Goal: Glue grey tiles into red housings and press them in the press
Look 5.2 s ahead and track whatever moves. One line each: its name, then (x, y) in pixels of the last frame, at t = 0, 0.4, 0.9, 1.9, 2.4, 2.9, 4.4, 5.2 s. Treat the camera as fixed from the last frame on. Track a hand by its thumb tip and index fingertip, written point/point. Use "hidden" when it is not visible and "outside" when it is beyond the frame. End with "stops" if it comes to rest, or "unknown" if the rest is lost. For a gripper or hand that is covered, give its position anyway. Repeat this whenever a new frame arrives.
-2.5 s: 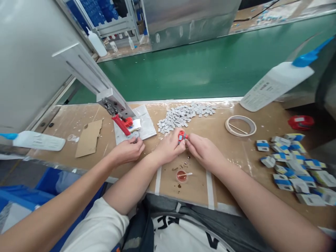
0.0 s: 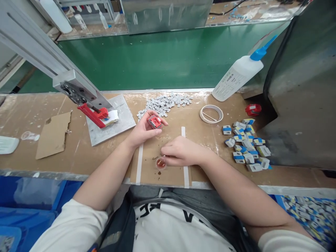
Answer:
red plastic housing: (154, 122) (159, 127) (161, 132) (162, 132) (162, 131) (162, 132) (159, 124) (160, 125)
thin glue applicator stick: (162, 160) (167, 159) (173, 128) (172, 132) (171, 133) (171, 128) (164, 161) (164, 161)
grey, blue and yellow block: hidden hidden hidden hidden hidden hidden (225, 128) (168, 124)
left hand: (163, 131)/(157, 119) (168, 137)/(167, 122) (169, 141)/(170, 128) (169, 140)/(169, 129) (169, 140)/(169, 128) (170, 140)/(169, 129) (167, 130)/(165, 118) (163, 131)/(162, 121)
right hand: (161, 159)/(172, 161) (166, 156)/(181, 157) (178, 124)/(188, 133) (176, 128)/(187, 134) (176, 129)/(186, 135) (177, 123)/(187, 132) (225, 131)/(226, 130) (170, 128)/(165, 119)

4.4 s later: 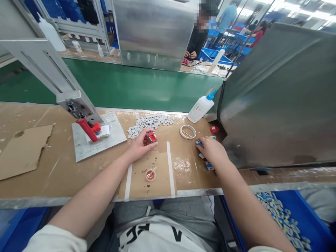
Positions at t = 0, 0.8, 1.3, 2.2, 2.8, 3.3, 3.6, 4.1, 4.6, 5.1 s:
red plastic housing: (150, 139) (150, 140) (150, 141) (79, 172) (71, 169) (68, 144) (59, 145) (77, 133) (90, 130) (92, 131)
red housing with blue and yellow block: (97, 127) (97, 127) (97, 127) (97, 127) (95, 131) (115, 168) stops
grey, blue and yellow block: (199, 143) (158, 138) (154, 142) (84, 169) (75, 167) (73, 139) (61, 142) hidden hidden hidden
red press lever: (88, 130) (88, 130) (88, 130) (45, 84) (48, 72) (48, 72) (48, 72) (34, 77) (34, 87) (60, 132)
left hand: (157, 143)/(155, 133) (152, 145)/(151, 137) (155, 147)/(152, 138) (71, 167)/(86, 164) (57, 169)/(81, 158) (82, 143)/(78, 136) (67, 143)/(73, 139) (89, 137)/(81, 127) (98, 134)/(87, 121) (99, 137)/(89, 123)
right hand: (199, 145)/(200, 145) (159, 142)/(156, 134) (155, 145)/(151, 137) (73, 105)/(51, 106) (89, 141)/(94, 129) (100, 163)/(107, 151) (72, 103)/(85, 104) outside/(16, 70) outside/(19, 79) (53, 150)/(32, 132)

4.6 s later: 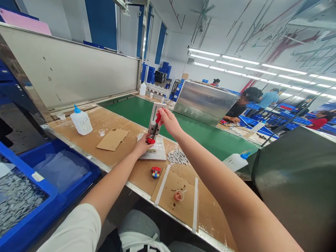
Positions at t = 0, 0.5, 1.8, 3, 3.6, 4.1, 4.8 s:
red press lever: (159, 117) (159, 136) (157, 144) hidden (155, 138) (154, 140) (158, 144)
left hand: (154, 145)/(151, 135) (154, 147)/(152, 136) (155, 148)/(153, 138) (155, 148)/(154, 140) stops
right hand: (159, 107)/(157, 113) (157, 142)/(154, 132) (156, 155)/(153, 146) unknown

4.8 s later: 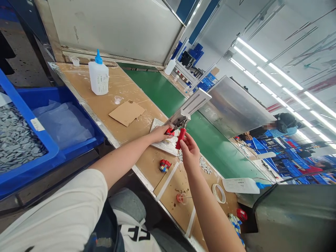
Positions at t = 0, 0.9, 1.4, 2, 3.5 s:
red housing with blue and yellow block: (165, 166) (165, 166) (166, 167) (228, 229) (208, 165)
red press lever: (181, 139) (176, 136) stops
left hand: (172, 138)/(172, 131) (169, 127)/(173, 132) (169, 121)/(169, 124) (213, 246)/(238, 220) (216, 160)/(211, 161)
right hand: (179, 142)/(183, 132) (171, 140)/(173, 137) (167, 175)/(167, 167) (226, 251)/(227, 218) (218, 179)/(220, 176)

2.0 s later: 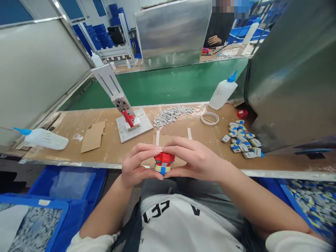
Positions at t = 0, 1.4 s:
red housing with blue and yellow block: (164, 161) (171, 115)
left hand: (163, 181)/(160, 151) (170, 106)/(172, 109)
right hand: (165, 178)/(157, 156) (194, 114)/(194, 110)

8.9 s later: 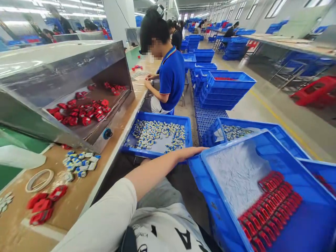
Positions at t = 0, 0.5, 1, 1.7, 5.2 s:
blue tray with rows of red housings: (268, 196) (205, 167) (171, 154) (161, 136) (161, 136)

